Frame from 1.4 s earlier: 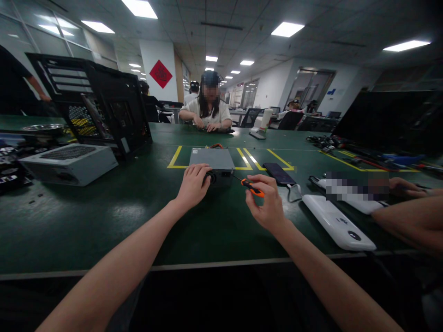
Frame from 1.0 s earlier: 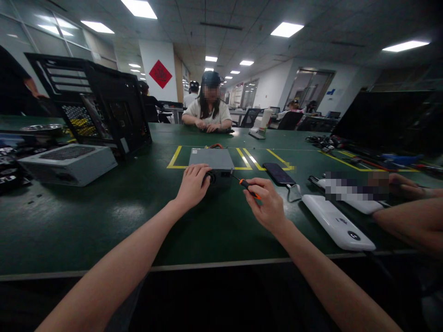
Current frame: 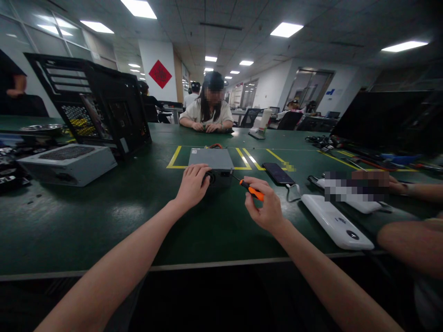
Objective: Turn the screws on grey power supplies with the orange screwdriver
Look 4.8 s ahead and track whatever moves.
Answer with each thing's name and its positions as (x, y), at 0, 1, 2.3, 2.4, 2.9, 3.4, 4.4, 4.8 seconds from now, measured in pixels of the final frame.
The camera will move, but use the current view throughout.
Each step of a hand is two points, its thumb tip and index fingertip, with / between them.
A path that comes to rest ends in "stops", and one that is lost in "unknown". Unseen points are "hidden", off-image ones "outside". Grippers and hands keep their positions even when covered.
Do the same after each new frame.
left hand: (208, 177)/(212, 170) (216, 188)/(226, 180) (222, 189)/(230, 176) stops
right hand: (247, 196)/(248, 187) (251, 190)/(253, 185) (253, 189)/(253, 181) (251, 191)/(250, 184) (244, 196)/(244, 188) stops

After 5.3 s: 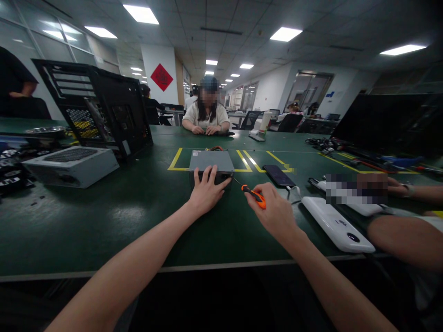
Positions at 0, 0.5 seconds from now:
orange and black screwdriver: (251, 193) (241, 188)
right hand: (247, 194)/(252, 191) (242, 198)/(238, 187)

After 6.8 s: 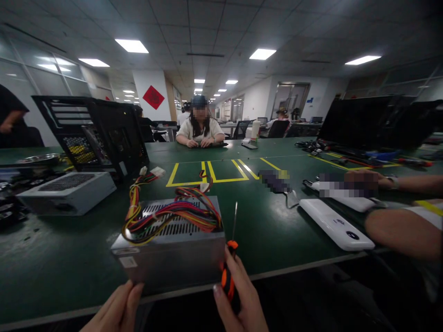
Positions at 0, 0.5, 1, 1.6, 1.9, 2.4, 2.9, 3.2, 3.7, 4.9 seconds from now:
grey power supply with coloured cables: (174, 247) (219, 219) (217, 202) (213, 187) (211, 189) (209, 186) (208, 176) (207, 178) (207, 187) (209, 184)
orange and black screwdriver: (230, 263) (259, 240) (252, 212) (241, 188) (240, 180) (236, 177) (232, 173) hidden hidden (233, 179)
right hand: (219, 288)/(222, 247) (250, 243)/(249, 219) (244, 212)/(239, 196) (235, 187)/(230, 182) (231, 180)/(227, 186) (228, 177)/(225, 184) (226, 174)/(223, 169) (225, 175)/(222, 171) (225, 178)/(222, 179) (234, 173)/(231, 173)

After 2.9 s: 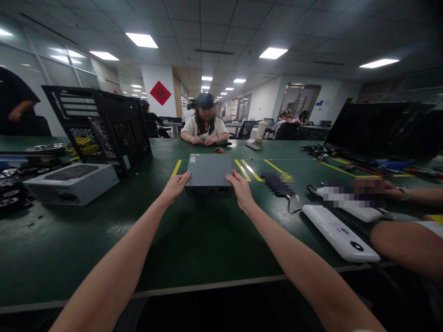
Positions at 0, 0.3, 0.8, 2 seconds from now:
grey power supply with coloured cables: (210, 174) (209, 176) (209, 184) (210, 182)
right hand: (228, 173)/(226, 168) (227, 174)/(224, 170) (227, 177)/(224, 177) (237, 173)/(233, 172)

